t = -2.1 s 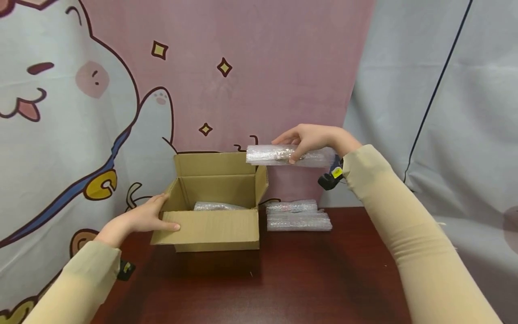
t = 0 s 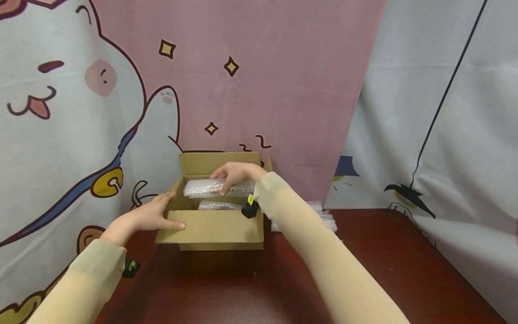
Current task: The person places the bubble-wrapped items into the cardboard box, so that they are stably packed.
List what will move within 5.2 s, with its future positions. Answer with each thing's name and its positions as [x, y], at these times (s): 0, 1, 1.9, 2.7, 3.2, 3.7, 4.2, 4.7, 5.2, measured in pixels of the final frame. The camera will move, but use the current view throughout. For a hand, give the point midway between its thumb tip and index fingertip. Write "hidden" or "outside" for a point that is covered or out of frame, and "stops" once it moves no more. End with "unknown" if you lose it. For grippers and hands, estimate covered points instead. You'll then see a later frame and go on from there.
bubble-wrapped long item: [219, 188] [217, 204] hidden hidden hidden hidden hidden hidden hidden
right hand: [220, 187] [220, 203] [221, 203] [233, 194] [277, 216] [298, 214] [305, 215] [304, 222] [303, 224]

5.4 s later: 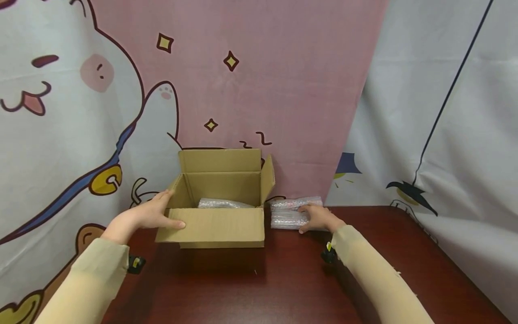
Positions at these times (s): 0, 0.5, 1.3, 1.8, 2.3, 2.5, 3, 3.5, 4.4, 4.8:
bubble-wrapped long white item: [303, 221] [303, 221] [309, 210] [315, 196] [322, 182] [325, 175] [331, 161] [324, 149] [274, 146] [248, 151]
right hand: [304, 222] [303, 222] [311, 211] [315, 197] [322, 181] [324, 174] [329, 160] [322, 147] [272, 144] [251, 149]

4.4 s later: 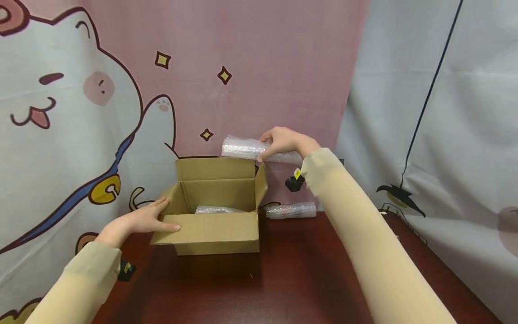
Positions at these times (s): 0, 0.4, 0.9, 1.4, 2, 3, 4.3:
bubble-wrapped long white item: [261, 150] [241, 155] [221, 167] [212, 179] [215, 188] [215, 192] [220, 207]
right hand: [264, 151] [244, 155] [224, 166] [214, 180] [217, 188] [217, 193] [238, 170]

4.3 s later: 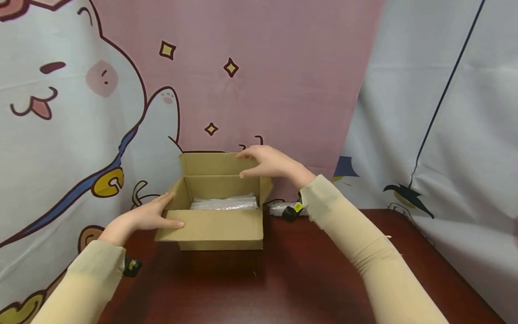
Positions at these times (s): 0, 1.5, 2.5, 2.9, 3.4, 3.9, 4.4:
right hand: [244, 166] [303, 209] [301, 210] stops

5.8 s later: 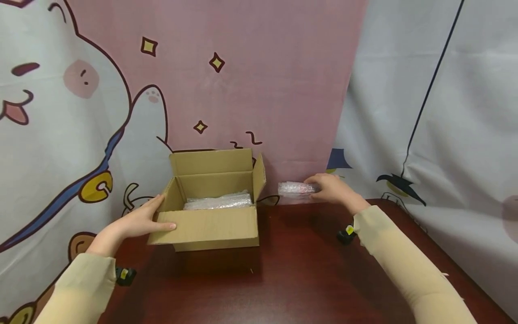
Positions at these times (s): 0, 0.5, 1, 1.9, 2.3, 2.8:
bubble-wrapped pink and gray item: [308, 191] [310, 189] [313, 168] [285, 152] [260, 156] [233, 157]
right hand: [313, 190] [317, 187] [322, 168] [289, 150] [265, 154] [237, 156]

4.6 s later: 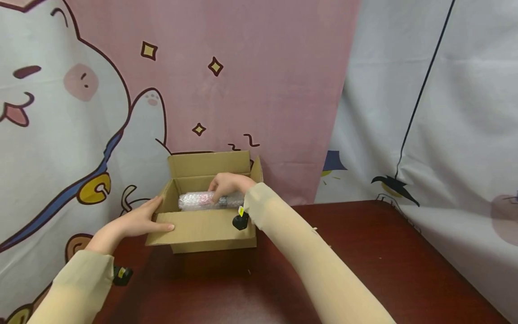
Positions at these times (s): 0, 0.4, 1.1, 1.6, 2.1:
right hand: [215, 199] [215, 205] [216, 205] [216, 195] [236, 173]

